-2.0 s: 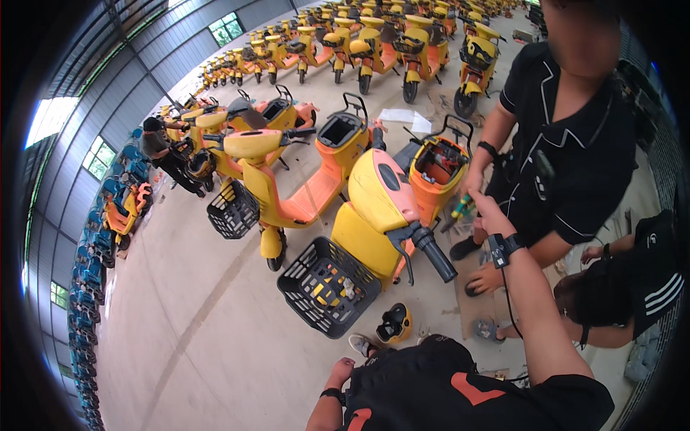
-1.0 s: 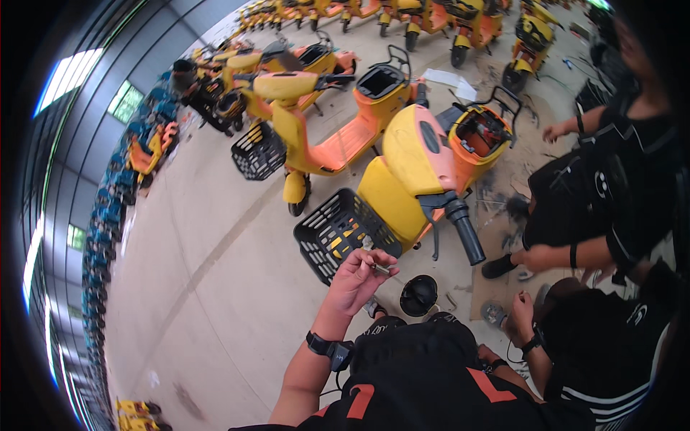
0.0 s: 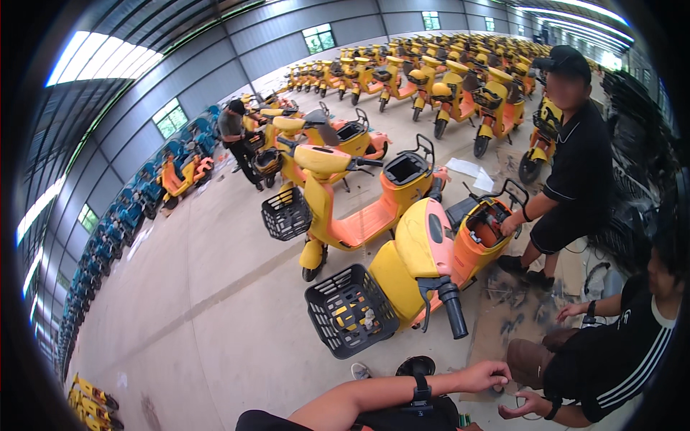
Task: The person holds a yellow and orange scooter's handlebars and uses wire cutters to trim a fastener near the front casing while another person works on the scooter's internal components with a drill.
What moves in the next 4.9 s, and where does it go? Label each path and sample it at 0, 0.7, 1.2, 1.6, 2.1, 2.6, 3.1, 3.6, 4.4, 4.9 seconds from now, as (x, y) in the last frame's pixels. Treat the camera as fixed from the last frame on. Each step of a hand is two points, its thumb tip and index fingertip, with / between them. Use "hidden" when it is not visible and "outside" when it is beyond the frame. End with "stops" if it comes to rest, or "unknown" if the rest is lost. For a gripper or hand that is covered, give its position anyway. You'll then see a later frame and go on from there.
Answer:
green and yellow handled pliers: (464, 420) (463, 397) (406, 380) (350, 356) (333, 274) (336, 271) (335, 273) (341, 275) (380, 200) (361, 191)
yellow and orange scooter with black basket: (347, 203) (347, 203) (347, 203) (347, 203) (347, 203) (347, 203) (356, 193) (356, 191) (347, 180) (347, 180)
left hand: (505, 380)/(507, 379) (447, 378)/(443, 379) (298, 396)/(304, 397) (275, 416)/(273, 420) (260, 356)/(263, 360) (278, 267)/(281, 272) (291, 239)/(297, 236) (287, 235)/(290, 239) (378, 203)/(386, 205) (374, 199)/(374, 204)
right hand: (493, 403)/(496, 408) (453, 406)/(459, 408) (431, 402)/(445, 403) (355, 371)/(371, 369) (334, 288)/(335, 282) (340, 282)/(343, 283) (338, 288)/(339, 291) (338, 287)/(339, 295) (376, 203)/(378, 208) (373, 189)/(391, 185)

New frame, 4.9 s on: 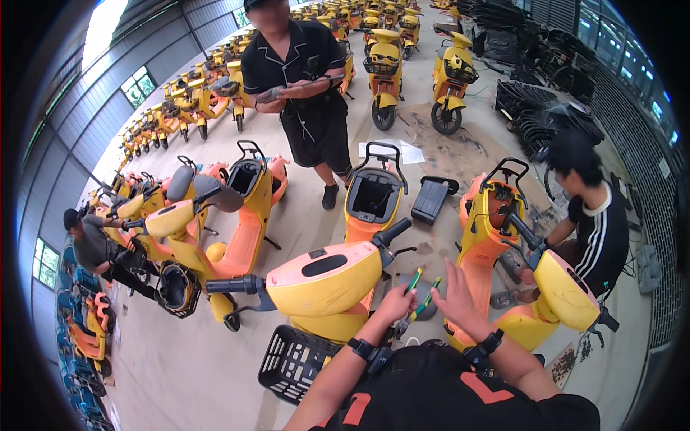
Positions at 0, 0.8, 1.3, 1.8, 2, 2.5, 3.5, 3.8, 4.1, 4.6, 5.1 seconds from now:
green and yellow handled pliers: (416, 302) (443, 299) (452, 267) (439, 256) (435, 258) (416, 253) (410, 237) (405, 235) (405, 235) (405, 235) (405, 244)
left hand: (415, 290)/(415, 294) (404, 291)/(404, 292) (408, 266)/(409, 271) (393, 270)/(403, 275) (389, 269)/(399, 275) (400, 258)/(409, 268) (405, 258)/(409, 270) (405, 255)/(411, 266) (405, 261)/(408, 269) (395, 257)/(402, 259) (396, 260)/(396, 266)
right hand: (435, 289)/(448, 265) (456, 304)/(445, 293) (468, 288)/(452, 270) (454, 275)/(436, 262) (455, 278)/(435, 263) (442, 258)/(415, 251) (433, 231)/(407, 237) (429, 225)/(403, 236) (427, 224)/(403, 234) (426, 225)/(402, 239) (430, 234)/(406, 248)

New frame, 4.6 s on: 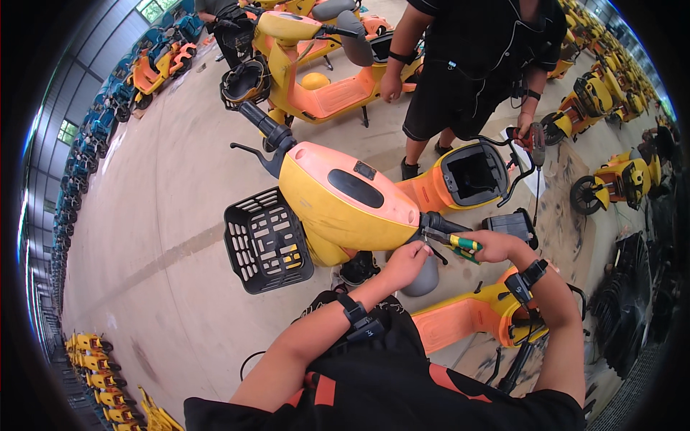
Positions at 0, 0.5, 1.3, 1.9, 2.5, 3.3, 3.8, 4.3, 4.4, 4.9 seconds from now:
green and yellow handled pliers: (456, 242) (446, 249) (449, 252) (446, 249) (447, 253) (438, 268) (446, 268) (444, 269) (442, 270) (428, 268)
thin metal hex key: (424, 239) (423, 238) (423, 240) (423, 248) (422, 248) (423, 263) (425, 266) (422, 272) (421, 273) (415, 277)
left hand: (427, 248)/(429, 257) (423, 253)/(419, 256) (426, 254)/(427, 254) (428, 257)/(429, 263) (425, 259)/(422, 269) (428, 274)/(418, 286) (425, 276)/(425, 282) (429, 289)/(422, 301) (423, 291)/(413, 302) (426, 294)/(411, 303)
right hand: (479, 259)/(451, 242) (472, 270)/(444, 252) (466, 258)/(437, 238) (462, 257)/(438, 236) (464, 260)/(445, 241) (449, 290)/(435, 260) (458, 289)/(443, 275) (461, 283)/(442, 262) (456, 289)/(437, 267) (449, 284)/(425, 265)

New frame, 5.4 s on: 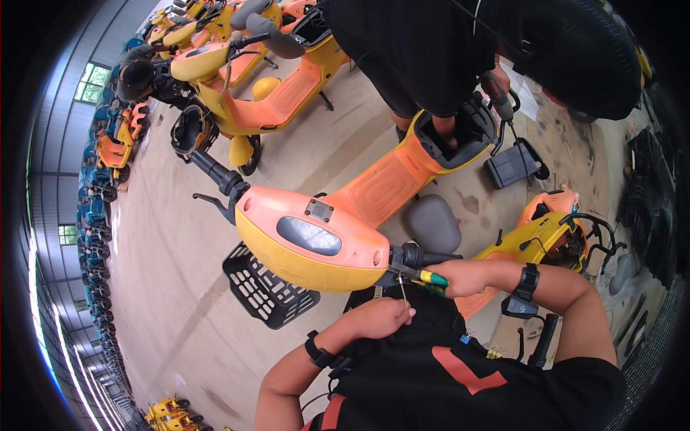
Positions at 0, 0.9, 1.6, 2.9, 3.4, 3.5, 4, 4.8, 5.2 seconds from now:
green and yellow handled pliers: (425, 277) (439, 260) (443, 244) (440, 245) (439, 257) (440, 267) (446, 290) (449, 265) (446, 265)
yellow and orange scooter with black basket: (323, 235) (324, 226) (325, 226) (325, 228) (330, 224) (329, 222) (336, 219) (324, 226) (323, 227)
thin metal hex key: (403, 293) (410, 263) (417, 253) (418, 255) (416, 268) (415, 271) (412, 283) (414, 267) (408, 261)
left hand: (414, 311)/(405, 319) (417, 272)/(418, 284) (421, 264)/(421, 274) (422, 266)/(423, 279) (418, 282)/(423, 285) (416, 294)/(423, 291) (417, 293)/(422, 295) (418, 278)/(417, 289) (409, 271)/(414, 281)
right hand: (448, 292)/(422, 278) (461, 275)/(444, 269) (453, 268)/(451, 263) (454, 261)/(466, 252) (463, 269)/(473, 254) (466, 281)/(474, 264) (452, 316)/(458, 314) (470, 279)/(454, 275) (469, 278)/(446, 274)

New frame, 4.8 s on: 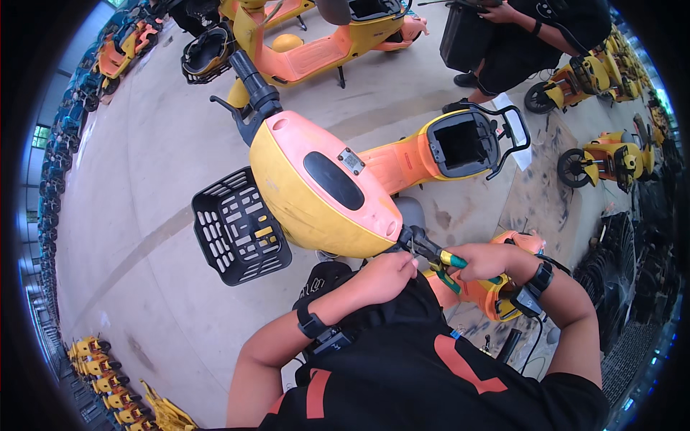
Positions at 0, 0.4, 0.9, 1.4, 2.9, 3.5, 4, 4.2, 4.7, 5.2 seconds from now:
green and yellow handled pliers: (442, 260) (439, 259) (428, 268) (428, 267) (419, 268) (429, 251) (423, 261) (424, 259) (424, 259) (429, 263)
thin metal hex key: (413, 251) (407, 245) (403, 251) (402, 254) (398, 259) (402, 254) stops
left hand: (416, 263)/(409, 274) (407, 254)/(405, 266) (404, 262)/(395, 272) (402, 262)/(393, 273) (400, 275)/(387, 278) (407, 245)/(403, 257) (409, 256)/(400, 268) (410, 262)/(397, 271) (408, 261)/(395, 269) (411, 261)/(401, 272)
right hand: (460, 277)/(444, 270) (458, 276)/(436, 267) (444, 287)/(422, 271) (449, 291)/(432, 276) (429, 282)/(415, 267) (449, 268)/(432, 247) (433, 275)/(421, 255) (435, 273)/(422, 252) (439, 273)/(423, 254) (419, 275)/(415, 275)

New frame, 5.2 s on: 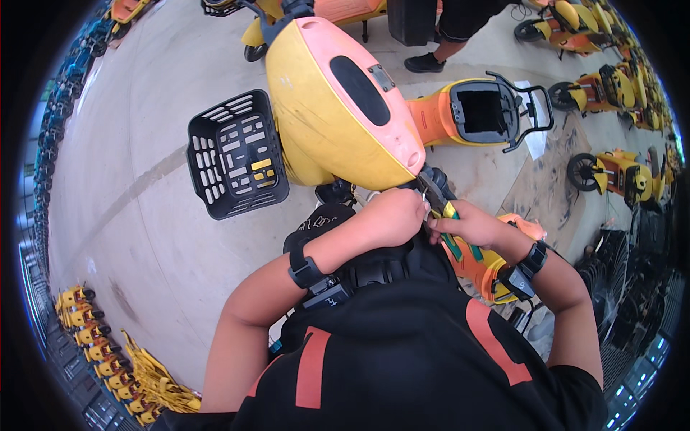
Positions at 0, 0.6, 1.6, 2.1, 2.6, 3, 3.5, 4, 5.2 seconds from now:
green and yellow handled pliers: (445, 214) (456, 205) (462, 213) (445, 231) (399, 254) (396, 248) (395, 239) (401, 233) (409, 220)
yellow and orange scooter with black basket: (347, 110) (351, 111) (358, 113) (356, 112) (355, 115) (358, 116) (361, 112) stops
thin metal hex key: (424, 197) (429, 193) (419, 208) (406, 221) (378, 227) (383, 208) hidden hidden hidden
left hand: (428, 207)/(414, 219) (431, 202)/(417, 217) (417, 221)/(414, 222) (403, 233)/(396, 233) (379, 239)/(360, 252) (383, 216)/(374, 231) (384, 215)/(376, 230) (392, 207)/(386, 221) (392, 202)/(381, 199)
right hand: (432, 226)/(427, 226) (441, 219)/(451, 225) (466, 236)/(470, 238) (440, 257)/(448, 260) (395, 268)/(410, 264) (385, 269)/(379, 256) (393, 265)/(406, 264) (394, 256)/(403, 252) (409, 250)/(416, 250)

